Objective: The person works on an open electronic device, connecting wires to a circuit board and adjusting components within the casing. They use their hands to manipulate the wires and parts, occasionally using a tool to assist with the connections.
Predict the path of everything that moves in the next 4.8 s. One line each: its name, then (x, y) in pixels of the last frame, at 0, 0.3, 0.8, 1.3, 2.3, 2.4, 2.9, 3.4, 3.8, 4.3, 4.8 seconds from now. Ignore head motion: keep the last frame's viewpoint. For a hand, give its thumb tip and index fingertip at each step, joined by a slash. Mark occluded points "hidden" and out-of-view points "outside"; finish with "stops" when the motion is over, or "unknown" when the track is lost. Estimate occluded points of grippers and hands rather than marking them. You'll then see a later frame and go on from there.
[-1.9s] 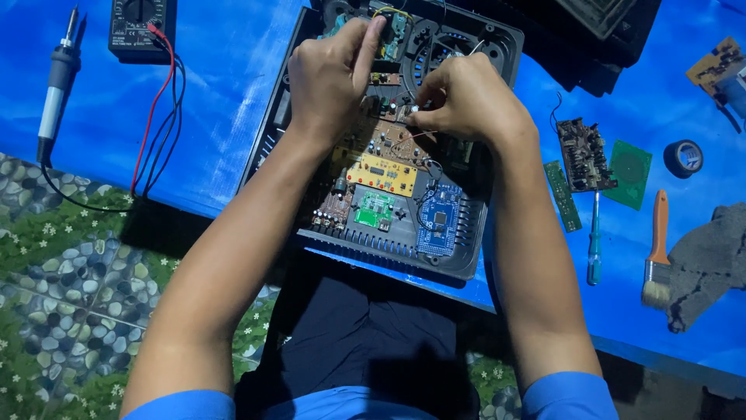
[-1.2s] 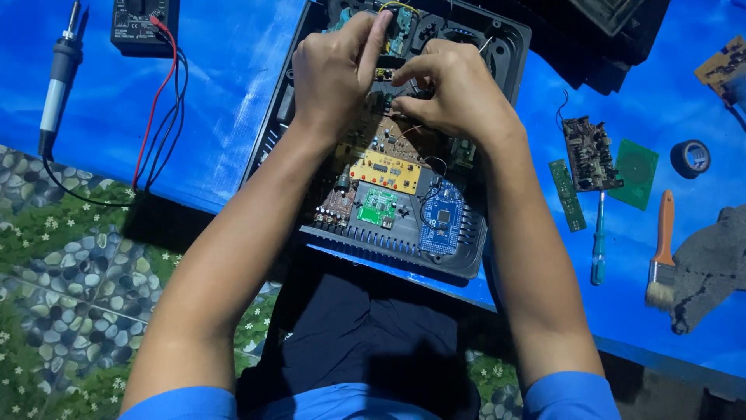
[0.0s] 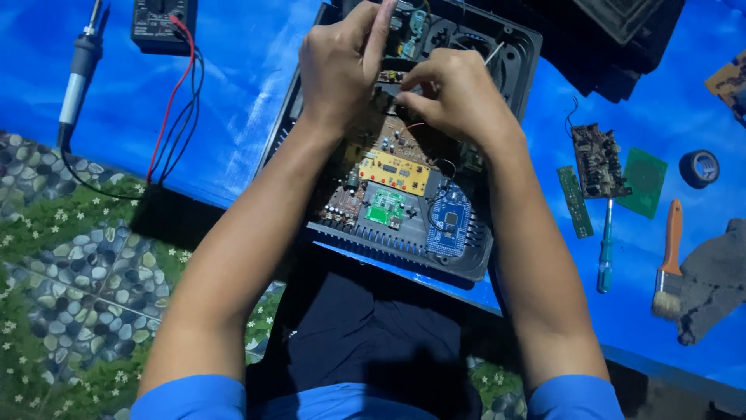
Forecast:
short white wire: hidden (390, 87) (348, 75) (346, 69) (344, 71) (345, 73) (341, 74) (333, 72) (335, 70) (341, 60) (342, 59)
left hand: (387, 10)/(390, 21) outside/(330, 13) (226, 8)/(259, 25) (230, 24)/(261, 45) (235, 26)/(267, 48) stops
right hand: (405, 99)/(407, 85) (412, 81)/(412, 71) (386, 87)/(376, 68) (379, 71)/(380, 63) (376, 75)/(374, 60) (376, 87)/(372, 65) (374, 88)/(367, 78) (364, 77)/(352, 65) (374, 71)/(358, 60) (381, 62)/(371, 53) (387, 60)/(373, 34)

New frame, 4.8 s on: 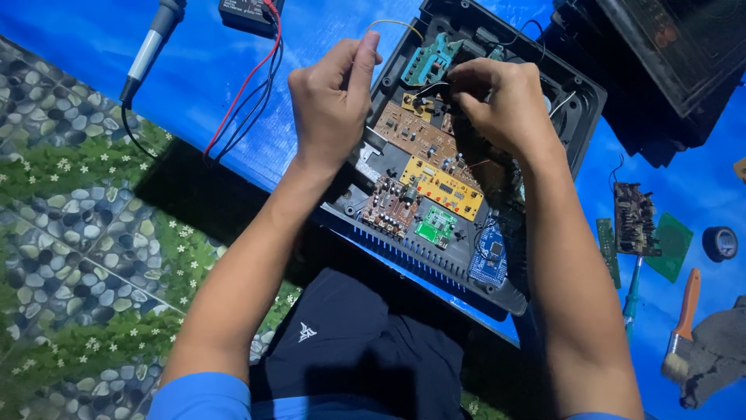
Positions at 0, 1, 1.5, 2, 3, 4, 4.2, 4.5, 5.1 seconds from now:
short yellow wire: (397, 21) (398, 21) (397, 22) (396, 23) (448, 62) (513, 109) (525, 113) (524, 117) (537, 135)
left hand: (373, 43)/(383, 68) (373, 42)/(383, 67) (373, 43)/(383, 68) (372, 44)/(382, 69) (427, 74)/(427, 82) (497, 116)/(468, 134) (504, 118)/(487, 123) (506, 122)/(491, 121) (527, 132)/(496, 136)
right hand: (463, 96)/(456, 71) (456, 93)/(455, 86) (457, 94)/(452, 87) (464, 90)/(459, 82) (532, 82)/(534, 63) (556, 144)/(557, 122) (546, 147)/(549, 123) (542, 150)/(548, 134) (544, 170)/(545, 160)

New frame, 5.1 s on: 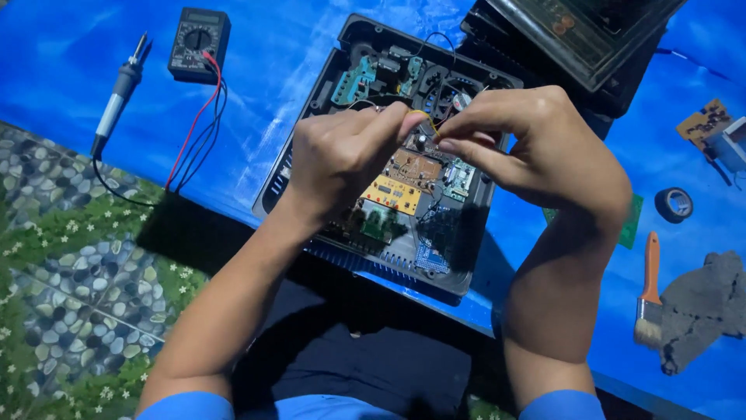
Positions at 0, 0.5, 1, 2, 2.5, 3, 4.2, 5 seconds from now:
short yellow wire: (429, 118) (495, 76) (445, 101) (442, 141) (417, 144) (376, 162) (382, 155) (391, 175)
left hand: (417, 116)/(398, 126) (364, 83)/(370, 93) (411, 105)/(422, 97) (419, 139)/(427, 125) (379, 142)/(387, 130) (364, 166)/(372, 169) (345, 177)/(351, 166) (355, 243)/(350, 227)
right hand: (444, 148)/(442, 138) (534, 98)/(535, 85) (477, 113)/(480, 94) (475, 167)/(464, 149) (466, 158)/(458, 140) (395, 181)/(387, 166) (406, 169)/(403, 159) (404, 176)/(399, 170)

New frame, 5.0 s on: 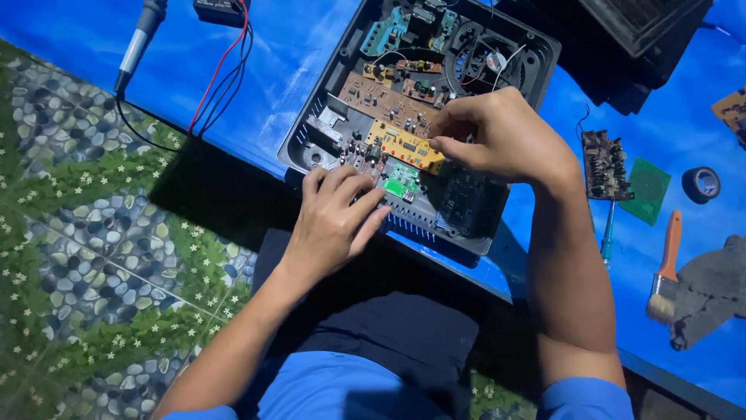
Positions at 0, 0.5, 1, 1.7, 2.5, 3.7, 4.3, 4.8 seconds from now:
short yellow wire: (429, 141) (443, 138) (441, 146) (433, 145) (411, 146) hidden hidden hidden
left hand: (388, 208)/(383, 192) (400, 210)/(392, 198) (396, 208)/(392, 191) (387, 199)/(389, 184) (396, 160)/(398, 154) (408, 203)/(391, 197) stops
right hand: (443, 143)/(436, 137) (450, 126)/(430, 117) (440, 133)/(429, 124) (439, 149)/(431, 137) (432, 156)/(420, 146) (421, 168)/(420, 164) (421, 170)/(415, 163) (422, 174)/(416, 169)

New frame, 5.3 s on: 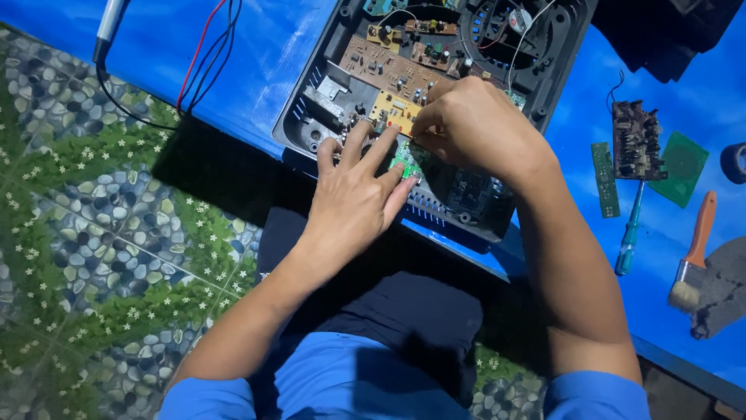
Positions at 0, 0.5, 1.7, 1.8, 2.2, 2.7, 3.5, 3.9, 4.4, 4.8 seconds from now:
short yellow wire: hidden hidden hidden hidden hidden (462, 115) (437, 122) (433, 134) (438, 130) (442, 126)
right hand: (433, 141)/(422, 134) (433, 145)/(428, 145) (423, 143)/(411, 137) (426, 141)/(411, 134) (427, 141)/(409, 122) (472, 118)/(460, 96) (457, 131)/(445, 110) (445, 135)/(440, 121) (446, 134)/(442, 124) (453, 115)/(450, 102)

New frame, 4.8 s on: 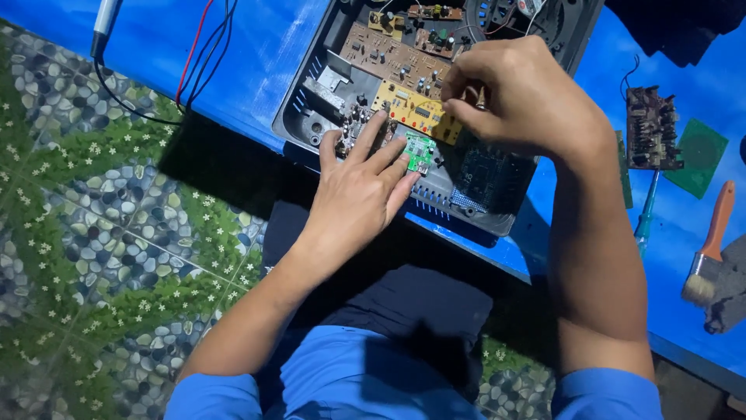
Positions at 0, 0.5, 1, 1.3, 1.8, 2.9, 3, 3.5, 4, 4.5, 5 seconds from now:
short yellow wire: (444, 114) (421, 103) (404, 112) (400, 119) (401, 127) hidden hidden hidden hidden hidden hidden
left hand: (417, 174)/(402, 155) (402, 152)/(399, 116) (402, 151)/(398, 124) (390, 146)/(393, 131) (387, 144)/(392, 121) (414, 166)/(400, 152) stops
right hand: (456, 103)/(453, 89) (428, 103)/(425, 95) (418, 112)/(413, 101) (414, 116)/(414, 98) (422, 133)/(414, 123) (421, 126)/(413, 120) (422, 128)/(413, 120) (420, 130)/(409, 119) (422, 129)/(413, 119) (422, 127)/(414, 119) (416, 129)/(407, 120)

